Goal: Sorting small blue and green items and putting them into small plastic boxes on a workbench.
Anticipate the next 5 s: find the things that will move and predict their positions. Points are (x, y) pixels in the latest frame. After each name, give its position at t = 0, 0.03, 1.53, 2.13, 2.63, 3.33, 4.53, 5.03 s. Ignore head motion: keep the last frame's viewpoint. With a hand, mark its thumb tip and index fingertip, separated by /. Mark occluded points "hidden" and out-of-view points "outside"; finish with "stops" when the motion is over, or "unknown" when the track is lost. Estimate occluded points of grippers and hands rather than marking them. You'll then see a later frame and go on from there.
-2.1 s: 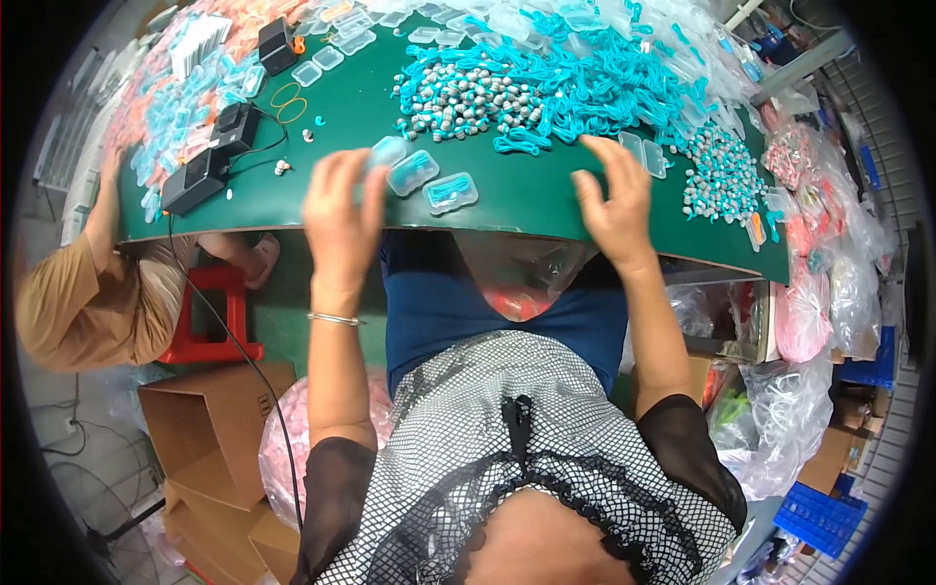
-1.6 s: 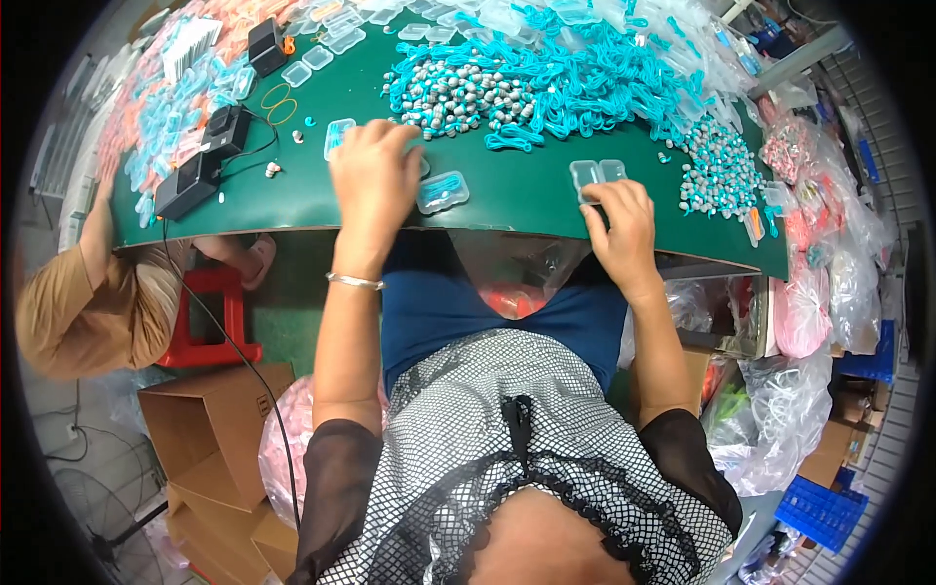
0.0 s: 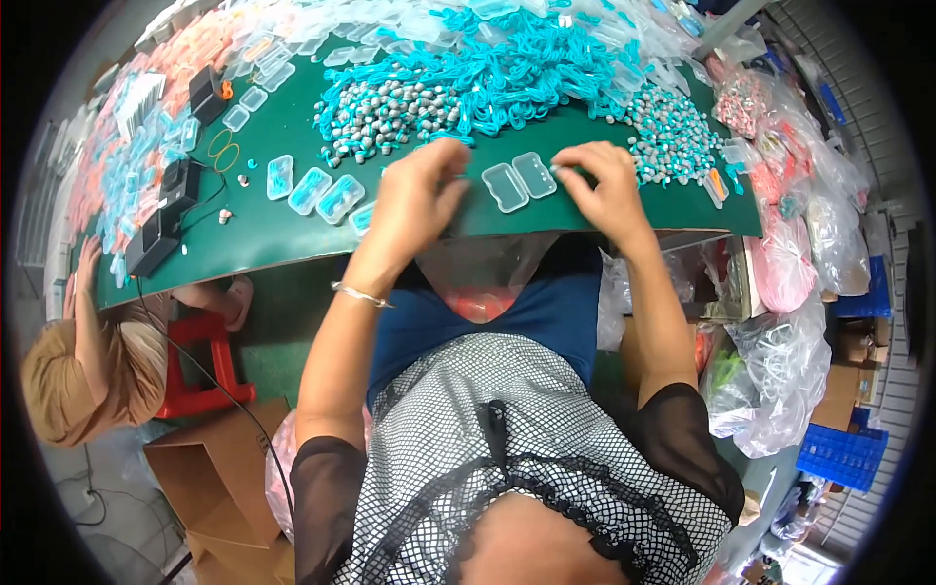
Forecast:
grey and teal earplug 1: (545, 178) (545, 178) hidden (519, 207) (516, 203) (508, 211) hidden (514, 213)
left hand: (458, 179)/(459, 160) (476, 184)/(477, 162) (501, 216)/(493, 179) stops
right hand: (568, 166)/(569, 159) (554, 180)/(553, 172) (501, 146)/(497, 136) (529, 203)/(526, 197) (511, 173)/(503, 165) (532, 211)/(527, 206) (523, 199)/(519, 188) (517, 179)/(516, 158)

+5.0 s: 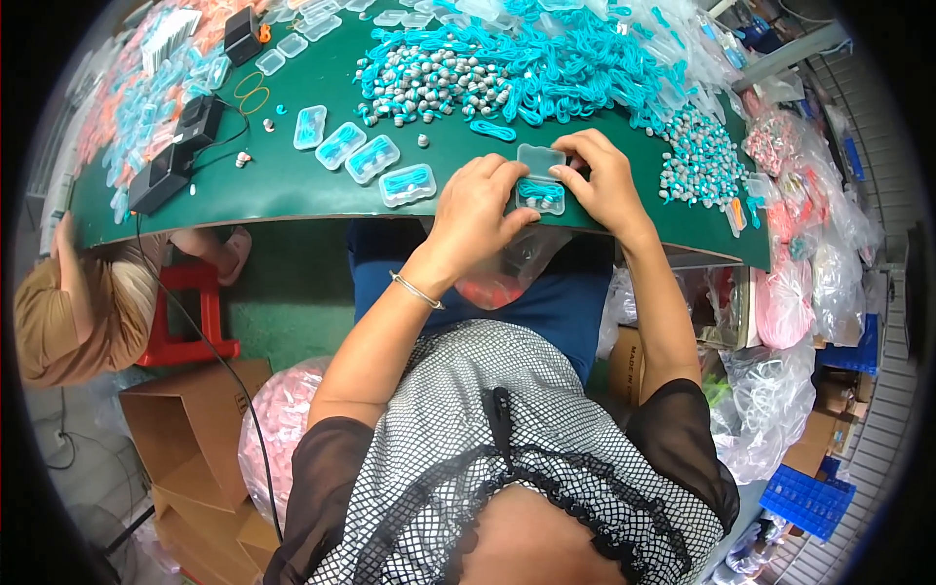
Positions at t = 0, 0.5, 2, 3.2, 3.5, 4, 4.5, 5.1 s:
clear plastic box 1: (541, 180) (539, 193) (314, 131) (330, 119) stops
coiled teal cord 1: (540, 190) (539, 189) (318, 129) hidden hidden hidden hidden hidden
left hand: (530, 213)/(524, 170) (529, 215)/(518, 184) (324, 150)/(307, 133) (356, 74)/(352, 24) (352, 79)/(333, 28) (392, 59)/(375, 22) (501, 46)/outside (521, 94)/(538, 60)
right hand: (551, 172)/(554, 151) (561, 202)/(566, 189) (523, 110)/(520, 97) (519, 154)/(512, 143) (382, 37)/(371, 6) (398, 52)/(383, 28) (493, 29)/outside (583, 105)/(573, 73)

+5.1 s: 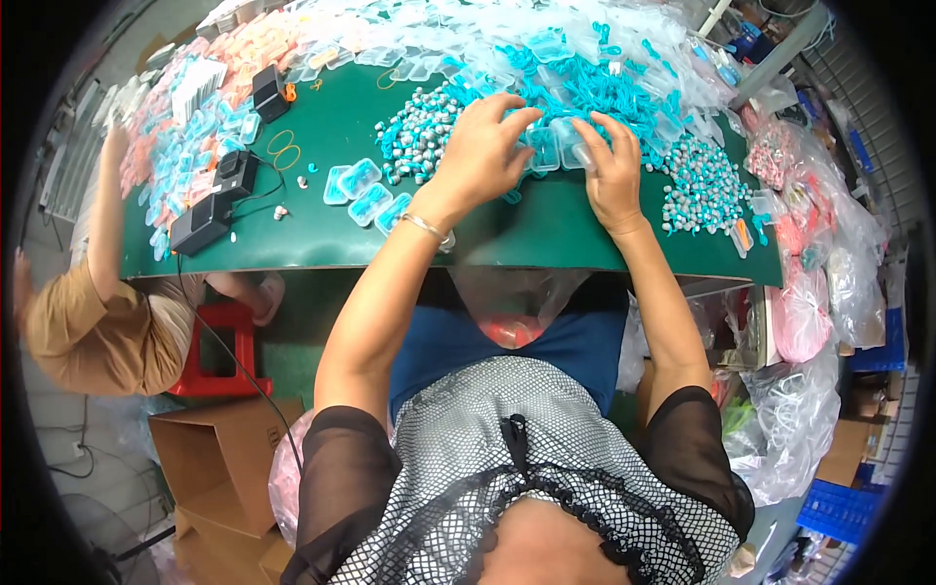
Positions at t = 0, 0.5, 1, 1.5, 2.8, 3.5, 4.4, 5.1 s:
clear plastic box 2: hidden (602, 215) (606, 227) (587, 232) (572, 231) (574, 250) (551, 243) (560, 251)
coiled teal cord 2: (512, 195) (512, 195) (512, 195) (512, 195) (512, 195) (503, 190) (554, 252) hidden
left hand: (528, 147)/(540, 113) (469, 168)/(477, 158) (470, 170)/(472, 164) (539, 242)/(535, 233) (562, 251)/(560, 242) (565, 273)/(560, 240) (544, 281)/(540, 240) (552, 263)/(549, 241)
right hand: (586, 150)/(574, 121) (612, 209)/(614, 188) (614, 212)/(610, 202) (614, 230)/(616, 232) (591, 251)/(590, 244) (518, 203)/(523, 191) (567, 232)/(568, 219) (566, 265)/(563, 237)

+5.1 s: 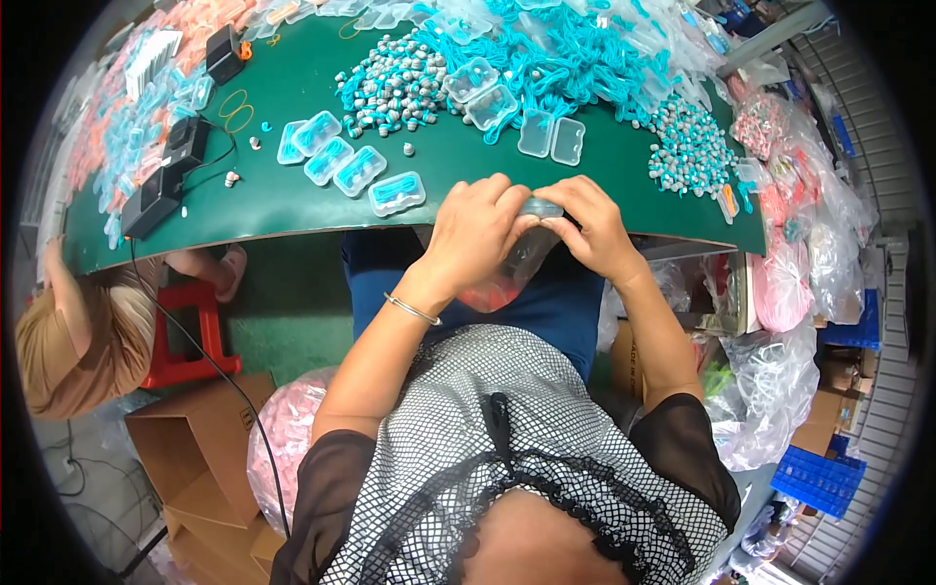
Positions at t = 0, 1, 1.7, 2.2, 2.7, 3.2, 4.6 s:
clear plastic box 2: (540, 208) (342, 157) (328, 161) stops
clear plastic box 3: (551, 137) (537, 170) (538, 175) (538, 175) (538, 175) (537, 169) (542, 182)
grey and teal earplug 2: hidden hidden hidden (641, 168) (604, 182) (553, 188) (557, 204)
left hand: (529, 221)/(526, 197) (362, 157)/(346, 138) (481, 180)/(483, 173) (486, 187)/(486, 175) (524, 197)/(523, 186) (543, 201)/(543, 194) (536, 219)/(533, 179)
right hand: (545, 223)/(542, 194) (528, 198)/(527, 187) (660, 170)/(662, 163) (642, 174)/(645, 162) (611, 186)/(609, 176) (558, 192)/(559, 184) (574, 189)/(568, 177)

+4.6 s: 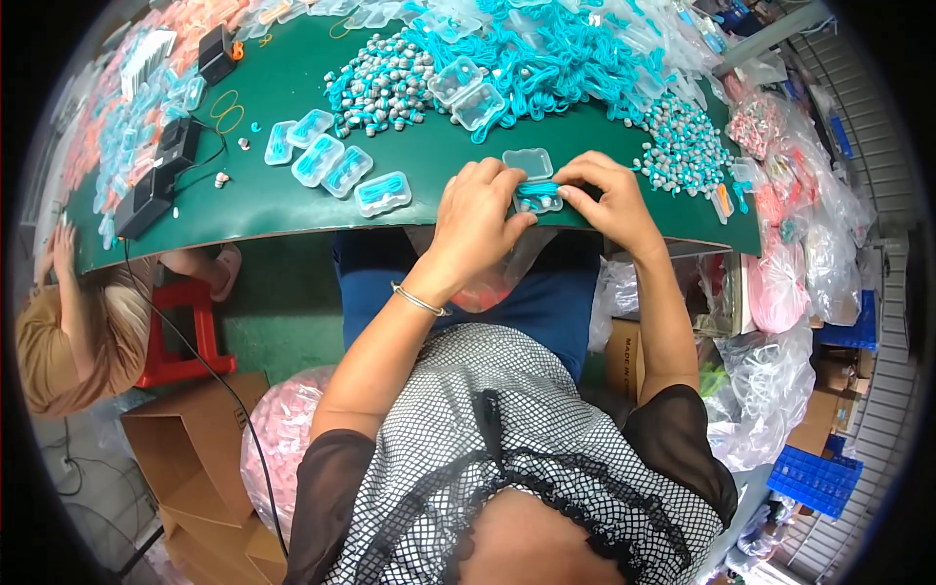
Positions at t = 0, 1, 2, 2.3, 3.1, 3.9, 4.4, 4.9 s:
clear plastic box 3: (532, 181) (544, 193) (439, 179) stops
clear plastic box 4: (467, 94) (467, 94) (526, 120) (554, 172) (559, 174) (560, 170) (556, 176) (556, 178)
coiled teal cord 3: (538, 189) (544, 192) (439, 174) stops
left hand: (526, 219)/(523, 178) (531, 209)/(531, 176) (419, 153)/(408, 147) (391, 124)/(387, 119) (541, 187)/(538, 175) (553, 199)/(549, 161) (545, 209)/(542, 172) (545, 210)/(544, 171)
right hand: (566, 188)/(559, 175) (557, 206)/(554, 184) (546, 124)/(542, 114) (575, 178)/(577, 173) (638, 139)/(636, 138) (611, 115)/(620, 105) (582, 189)/(584, 178) (577, 156)/(573, 135)

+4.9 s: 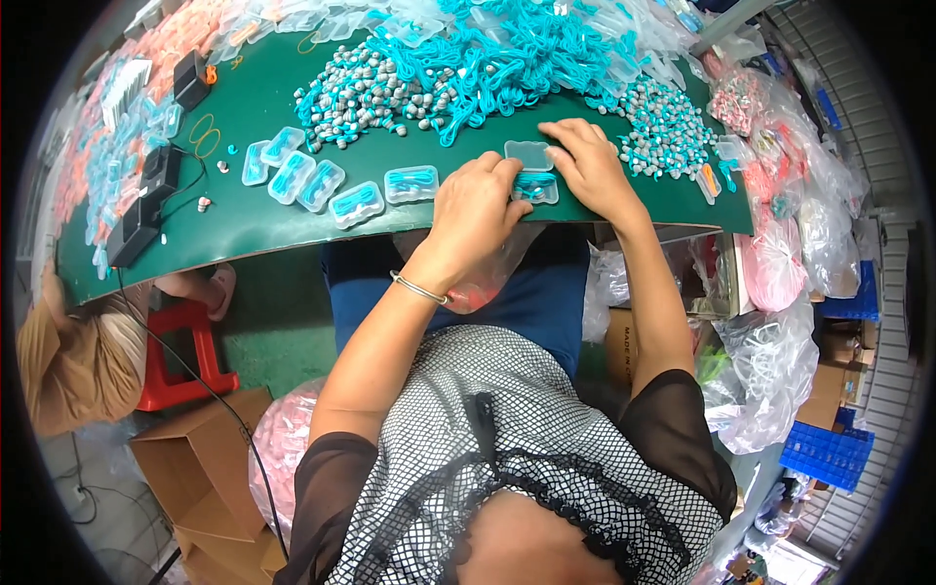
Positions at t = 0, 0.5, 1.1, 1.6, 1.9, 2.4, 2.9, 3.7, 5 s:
clear plastic box 1: (282, 146) (282, 146) (282, 146) (282, 146) (282, 146) (282, 146) (282, 146) (307, 137) hidden
clear plastic box 2: (291, 177) (291, 177) (294, 174) (313, 158) (320, 158) (299, 167) (268, 145) (204, 163) hidden
clear plastic box 3: (411, 184) (411, 184) (410, 191) (387, 177) (309, 108) hidden hidden hidden hidden
clear plastic box 4: (532, 173) (545, 180) (408, 180) (386, 167) (309, 94) hidden hidden hidden hidden
filled clear earplug box 1: (355, 205) (355, 205) (355, 205) (355, 205) (355, 205) (355, 205) (380, 213) hidden hidden
filled clear earplug box 2: (322, 186) (322, 186) (322, 186) (322, 186) (322, 186) (322, 186) (355, 183) hidden hidden
filled clear earplug box 4: (256, 164) (256, 164) (256, 164) (256, 164) (256, 164) (256, 164) (246, 164) (229, 165) hidden
coiled teal cord 4: (534, 181) (482, 179) (408, 180) hidden hidden hidden hidden hidden hidden
left hand: (523, 206)/(519, 167) (535, 192)/(526, 167) (333, 195)/(304, 148) (352, 188)/(329, 141) (365, 192)/(344, 145) (319, 187)/(311, 147) (289, 159)/(267, 125) (229, 169)/(199, 144) (175, 147)/(172, 132)
right hand: (552, 149)/(547, 128) (545, 192)/(542, 167) (424, 199)/(412, 163) (401, 183)/(382, 155) (308, 125)/(305, 103) (187, 146)/(184, 136) (374, 239)/(352, 201) (321, 130)/(308, 119) (199, 150)/(197, 155)

